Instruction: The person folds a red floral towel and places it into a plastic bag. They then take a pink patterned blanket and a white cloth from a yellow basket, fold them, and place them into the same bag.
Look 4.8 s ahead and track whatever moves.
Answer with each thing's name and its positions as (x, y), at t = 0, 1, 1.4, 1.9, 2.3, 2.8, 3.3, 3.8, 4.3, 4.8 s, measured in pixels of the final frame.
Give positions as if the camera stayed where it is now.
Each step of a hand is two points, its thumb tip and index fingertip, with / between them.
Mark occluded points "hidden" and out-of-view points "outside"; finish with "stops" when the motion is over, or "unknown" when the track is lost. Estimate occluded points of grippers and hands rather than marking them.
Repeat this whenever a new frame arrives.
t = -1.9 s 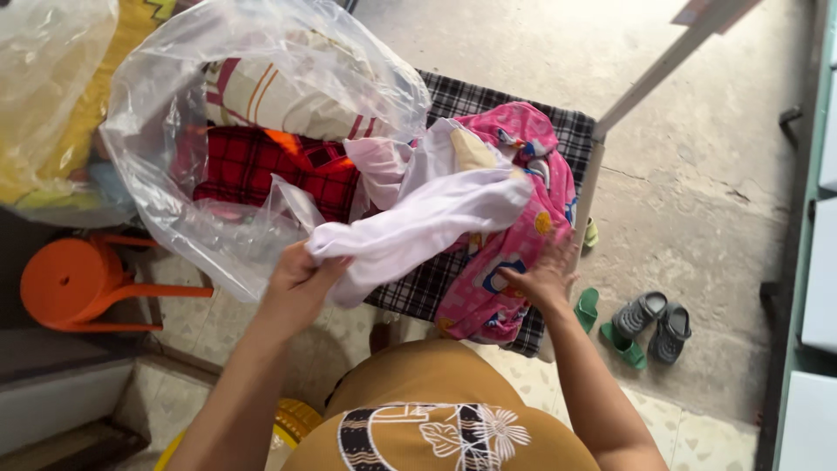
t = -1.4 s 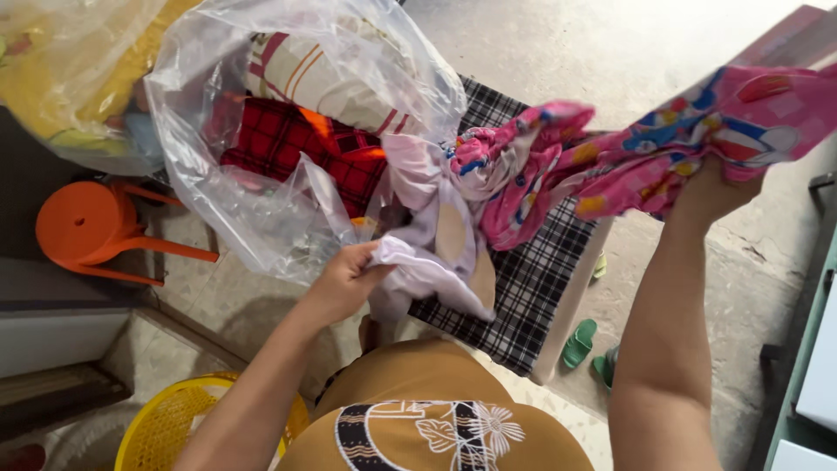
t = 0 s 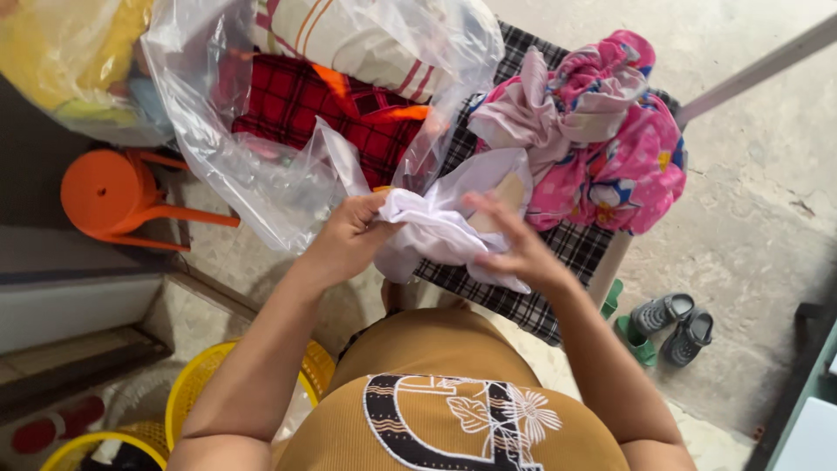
white cloth with beige patch: (451, 222) (535, 232) (514, 247) (509, 250) (497, 244) (491, 252) (517, 265) (466, 237) (461, 264) (489, 201)
left hand: (405, 225)/(422, 213) (405, 223)/(427, 218) (389, 242)/(404, 244) (388, 224)/(397, 226) (381, 224)/(383, 224) (385, 235)/(379, 237) (439, 290)/(453, 251) (413, 240)/(405, 228) (431, 258)/(390, 218) (452, 202)/(448, 183)
right hand: (477, 254)/(474, 199) (620, 325)/(630, 320) (564, 344)/(578, 326) (582, 292)/(589, 296) (568, 323)/(577, 322) (592, 320)/(592, 310) (615, 313)/(633, 290) (425, 269)/(412, 244) (442, 234)/(450, 164) (537, 190)/(538, 154)

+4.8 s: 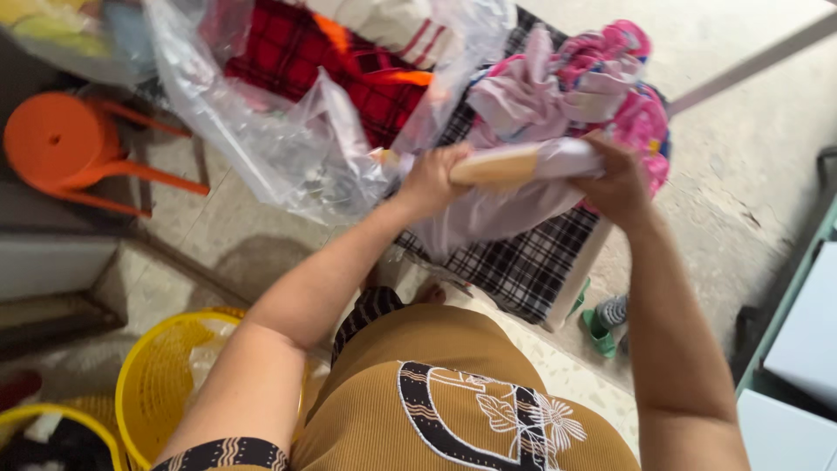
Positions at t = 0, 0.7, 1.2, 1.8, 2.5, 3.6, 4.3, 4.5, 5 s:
white cloth with beige patch: (513, 190) (490, 230) (498, 242) (538, 220) (490, 261) (353, 67) (342, 92) (310, 85) (310, 85)
pink cartoon-patterned blanket: (575, 94) (575, 94) (575, 94) (575, 94) (575, 94) (575, 94) (575, 94) (575, 94) (602, 178)
left hand: (474, 188)/(472, 168) (428, 255)/(448, 222) (474, 172)/(492, 160) (492, 153)/(500, 145) (453, 226)/(481, 204) (293, 28)/outside (347, 115)/(347, 65) (380, 115)/(380, 66) (529, 219)/(534, 150)
right hand: (562, 182)/(567, 147) (491, 304)/(487, 290) (540, 276)/(571, 265) (605, 257)/(613, 252) (530, 286)/(543, 275) (402, 76)/(409, 67) (385, 129)/(371, 93) (469, 135)/(498, 95) (503, 289)/(495, 270)

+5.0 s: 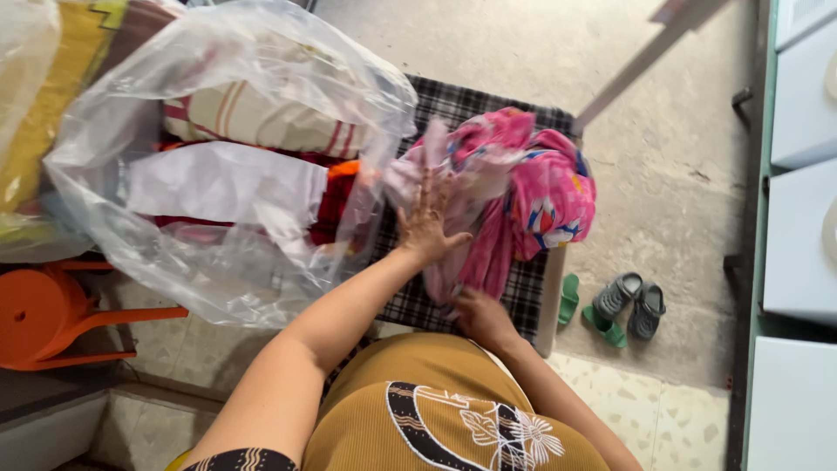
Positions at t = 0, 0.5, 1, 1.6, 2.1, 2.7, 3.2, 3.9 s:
pink cartoon-patterned blanket: (497, 190) (478, 208) (508, 207) (488, 175) (490, 164) (491, 189) (486, 203) (522, 203)
left hand: (465, 239)/(445, 178) (372, 127)/(373, 115) (438, 161)/(397, 119) (436, 171)/(436, 151) (438, 77)/(420, 30) (428, 181)/(401, 132) (439, 211)/(412, 173) (436, 161)/(424, 131)
right hand: (467, 311)/(454, 296) (567, 217)/(586, 205) (645, 170)/(643, 163) (511, 209)/(538, 152) (560, 187)/(560, 191) (598, 187)/(597, 191) (492, 214)/(493, 200) (643, 200)/(650, 192)

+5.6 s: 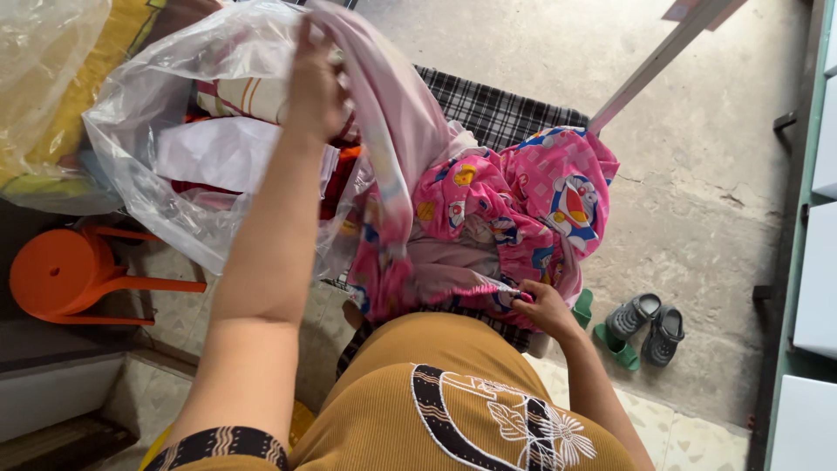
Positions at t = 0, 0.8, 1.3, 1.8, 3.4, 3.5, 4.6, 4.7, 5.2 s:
pink cartoon-patterned blanket: (484, 209) (478, 213) (450, 207) (465, 212) (511, 229) (496, 211) (502, 209) (500, 208) (501, 215)
left hand: (343, 59)/(350, 53) (357, 29)/(356, 20) (298, 4)/outside (420, 136)/(421, 127) (432, 137)/(438, 107) (431, 124)/(441, 101) (415, 112)/(434, 91) (404, 119)/(419, 100) (309, 85)/(309, 79)
right hand: (513, 304)/(515, 301) (492, 300)/(500, 286) (530, 185)/(540, 156) (570, 169)/(563, 169) (566, 140)/(577, 138) (626, 118)/(624, 111) (461, 293)/(466, 278) (472, 290)/(470, 280) (587, 253)/(593, 235)

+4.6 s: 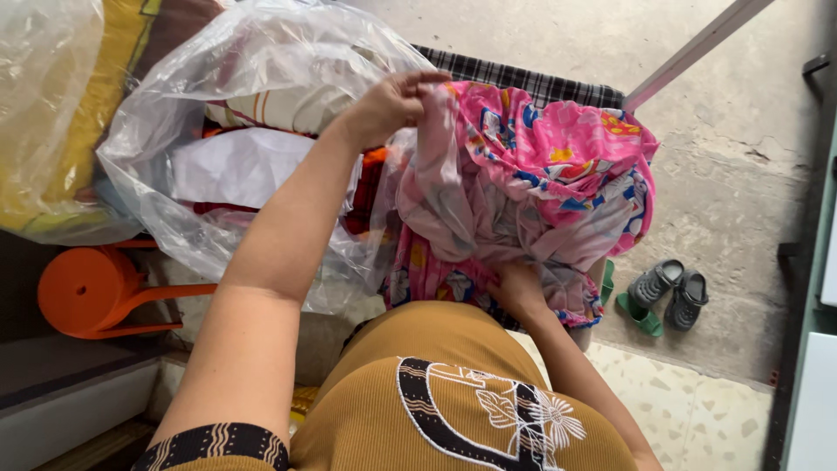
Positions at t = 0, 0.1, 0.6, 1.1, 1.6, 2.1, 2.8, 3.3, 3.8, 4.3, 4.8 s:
pink cartoon-patterned blanket: (523, 196) (521, 195) (522, 202) (508, 173) (514, 184) (524, 179) (508, 181) (512, 195) (513, 192) (524, 189) (479, 189)
left hand: (425, 107)/(442, 81) (413, 114)/(427, 91) (310, 88)/(309, 80) (335, 87)/(327, 57) (293, 118)/(291, 92) (309, 124)/(290, 108) (337, 137)/(338, 114) (400, 173)/(407, 162) (455, 225)/(461, 153) (501, 253)/(499, 235) (313, 153)/(312, 148)
right hand: (487, 283)/(490, 267) (498, 279)/(495, 269) (615, 232)/(621, 213) (465, 248)/(466, 234) (512, 256)/(507, 246) (506, 197)/(509, 183) (517, 144)/(516, 137) (605, 229)/(601, 220) (533, 248)/(532, 237) (513, 258)/(512, 244) (542, 268)/(545, 246)

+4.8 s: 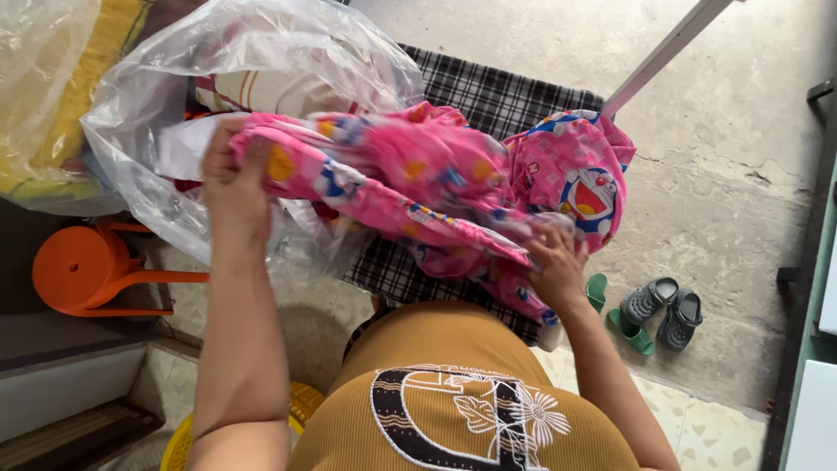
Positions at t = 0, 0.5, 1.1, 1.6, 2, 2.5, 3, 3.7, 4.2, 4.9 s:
pink cartoon-patterned blanket: (451, 190) (446, 188) (465, 162) (444, 177) (441, 181) (496, 185) (480, 194) (476, 187) (478, 181) (464, 178)
left hand: (277, 138)/(277, 133) (262, 137)/(260, 135) (170, 114)/(171, 118) (203, 103)/(199, 103) (242, 122)/(237, 109) (381, 107)/(380, 87) (475, 201)/(478, 210) (348, 126)/(355, 123) (308, 123)/(319, 120) (303, 124)/(316, 122)
right hand: (517, 276)/(522, 253) (498, 267)/(491, 255) (696, 220)/(708, 204) (628, 207)/(619, 185) (625, 211)/(615, 179) (649, 140)/(655, 131) (445, 252)/(443, 227) (567, 236)/(576, 227) (571, 155)/(591, 122) (544, 223)/(550, 209)

